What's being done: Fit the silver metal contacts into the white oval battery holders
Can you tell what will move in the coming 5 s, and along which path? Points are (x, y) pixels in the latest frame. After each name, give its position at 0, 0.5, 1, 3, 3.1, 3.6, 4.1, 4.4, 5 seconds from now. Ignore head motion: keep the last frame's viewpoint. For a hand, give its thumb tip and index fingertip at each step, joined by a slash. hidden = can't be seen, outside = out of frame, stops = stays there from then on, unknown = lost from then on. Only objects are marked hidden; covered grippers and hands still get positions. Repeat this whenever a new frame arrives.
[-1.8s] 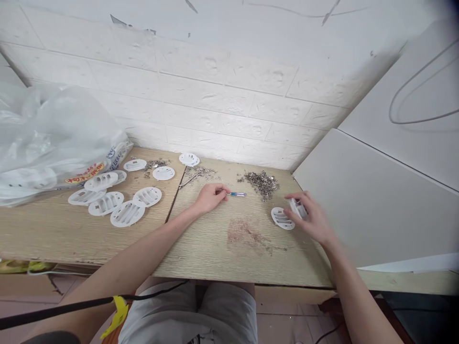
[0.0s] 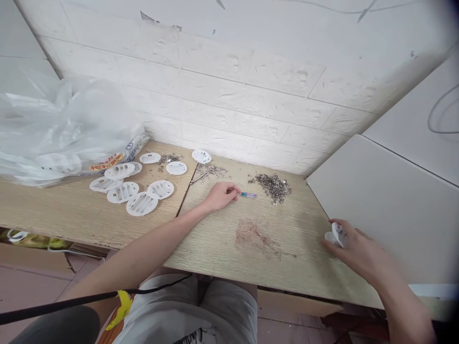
small blue-handled screwdriver: (246, 194) (246, 194) (246, 194) (245, 195) (245, 195) (245, 195) (235, 193) (229, 184) (245, 171)
stack of white battery holders: (339, 235) (340, 241) (341, 247) hidden hidden hidden hidden hidden hidden
white oval battery holder: (331, 239) (332, 245) (333, 252) hidden hidden hidden hidden hidden hidden
white oval battery holder: (176, 168) (176, 168) (176, 168) (176, 168) (176, 168) (179, 166) (168, 182) (192, 199) (228, 209)
white oval battery holder: (161, 189) (161, 189) (161, 189) (161, 189) (161, 189) (172, 185) (164, 201) (180, 222) (209, 226)
white oval battery holder: (142, 204) (142, 204) (142, 204) (142, 204) (142, 204) (134, 204) (125, 204) (146, 207) (193, 214)
left hand: (235, 192)/(241, 195) (235, 192)/(241, 195) (235, 193)/(240, 196) (150, 222)/(164, 214) (152, 215)/(166, 206) (184, 194)/(187, 171) (173, 208)/(177, 190) (187, 230)/(199, 215) (237, 197)/(237, 200)

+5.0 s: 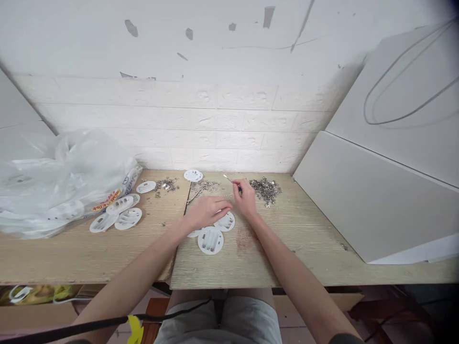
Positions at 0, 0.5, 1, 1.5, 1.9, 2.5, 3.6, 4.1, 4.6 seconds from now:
small blue-handled screwdriver: (233, 183) (269, 198) hidden hidden hidden hidden hidden hidden (251, 194)
left hand: (230, 209)/(231, 210) (224, 213)/(224, 208) (222, 213)/(223, 211) (222, 213)/(223, 212) (222, 213)/(223, 211) (223, 213)/(224, 212) (223, 213)/(224, 213) (223, 213)/(224, 212) (222, 207)/(221, 207)
right hand: (235, 184)/(231, 183) (264, 201)/(270, 200) (261, 205)/(265, 204) (258, 202)/(260, 203) (256, 204)/(261, 204) (262, 205)/(260, 203) (261, 204)/(259, 204) (261, 205)/(259, 203) (252, 198)/(247, 196)

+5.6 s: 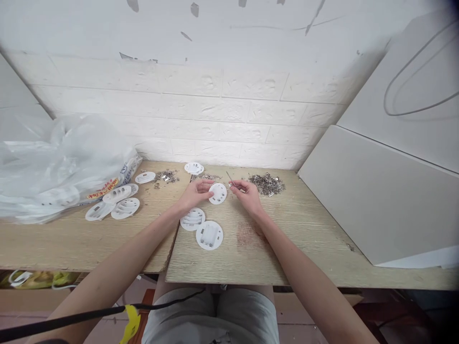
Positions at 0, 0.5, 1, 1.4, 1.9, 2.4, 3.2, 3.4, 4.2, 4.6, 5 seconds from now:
small blue-handled screwdriver: (234, 184) (233, 185) (228, 186) (229, 187) (230, 190) (224, 190) (224, 193) (224, 193) (230, 188) (235, 189) (228, 188)
small silver metal contact: (229, 184) (226, 187) (223, 189) (224, 190) (224, 189) (219, 196) (219, 197) (218, 199) (222, 190) (227, 187) (224, 190)
left hand: (219, 194)/(215, 183) (218, 193)/(217, 191) (221, 192)/(221, 191) (218, 190)/(217, 186) (219, 198)/(218, 191) (214, 193)/(216, 196) (213, 194)/(217, 191) (212, 195)/(217, 189) (211, 193)/(217, 191) (217, 197)/(219, 187) (221, 198)/(223, 193)
right hand: (231, 187)/(228, 183) (225, 190)/(225, 188) (223, 191)/(224, 191) (223, 193)/(224, 191) (224, 192)/(225, 190) (219, 196)/(219, 195) (217, 200)/(218, 199) (216, 200)/(219, 201) (222, 192)/(222, 191) (225, 188)/(227, 188) (226, 191)/(224, 191)

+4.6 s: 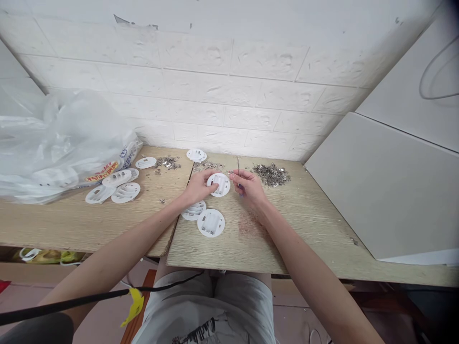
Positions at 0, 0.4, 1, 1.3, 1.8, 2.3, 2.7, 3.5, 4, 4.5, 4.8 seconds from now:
small blue-handled screwdriver: (240, 178) (232, 176) (233, 179) (233, 179) (230, 181) (230, 181) (227, 180) (227, 178) (227, 178) (239, 179) (233, 178)
white oval battery holder: (219, 184) (220, 186) (221, 188) (219, 189) (217, 191) (218, 189) (217, 191) (218, 192) (216, 192) (226, 176) (221, 174)
small silver metal contact: (230, 175) (227, 178) (226, 179) (223, 182) hidden hidden hidden hidden hidden hidden hidden
left hand: (219, 185)/(222, 175) (224, 186)/(226, 181) (227, 185)/(229, 182) (225, 178)/(224, 181) (225, 181)/(223, 182) (222, 176)/(221, 183) (224, 179)/(222, 184) (224, 183)/(223, 185) (221, 186)/(223, 185) (224, 176)/(229, 170) (217, 167)/(222, 170)
right hand: (229, 176)/(230, 176) (229, 179)/(226, 179) (228, 181)/(225, 181) (224, 183)/(226, 182) (221, 183)/(223, 184) (224, 180)/(223, 184) (222, 182)/(224, 184) (220, 182)/(224, 181) (219, 183)/(222, 182) (230, 176)/(233, 173) (231, 172)/(228, 176)

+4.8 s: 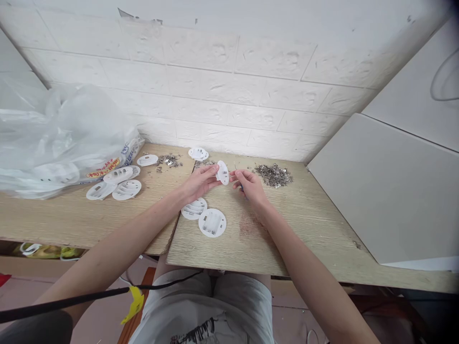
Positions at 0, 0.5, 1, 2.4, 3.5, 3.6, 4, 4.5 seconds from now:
white oval battery holder: (223, 173) (219, 171) (220, 173) (221, 173) (225, 176) (223, 178) (223, 178) (225, 195)
left hand: (220, 166)/(225, 169) (219, 166)/(222, 168) (222, 169)/(222, 167) (225, 171)/(224, 169) (226, 177)/(226, 168) (227, 178)/(223, 170) (227, 180)/(222, 179) (226, 188)/(224, 189)
right hand: (233, 172)/(230, 176) (231, 179)/(229, 185) (230, 181)/(230, 190) (232, 182)/(226, 183) (230, 176)/(232, 177) (230, 177)/(233, 177) (229, 179)/(227, 178) (229, 189)/(230, 190)

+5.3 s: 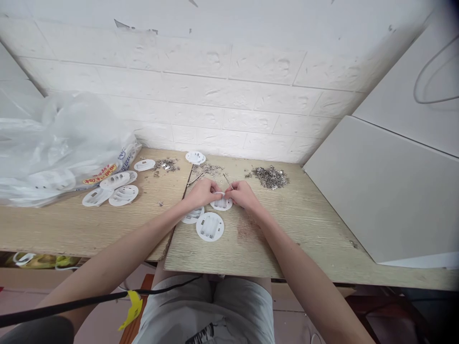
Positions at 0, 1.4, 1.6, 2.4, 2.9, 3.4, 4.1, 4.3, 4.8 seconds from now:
small blue-handled screwdriver: (229, 183) hidden hidden (229, 173) (230, 178) (233, 180) stops
white oval battery holder: (222, 202) (247, 212) (242, 208) stops
left hand: (222, 196)/(220, 197) (233, 215)/(241, 209) (236, 225)/(245, 218) (224, 194)/(225, 196) (222, 188)/(222, 180) stops
right hand: (227, 197)/(228, 196) (223, 179)/(224, 181) (225, 179)/(222, 181) (228, 176)/(228, 179) (229, 177)/(228, 182) (237, 180)/(234, 183) stops

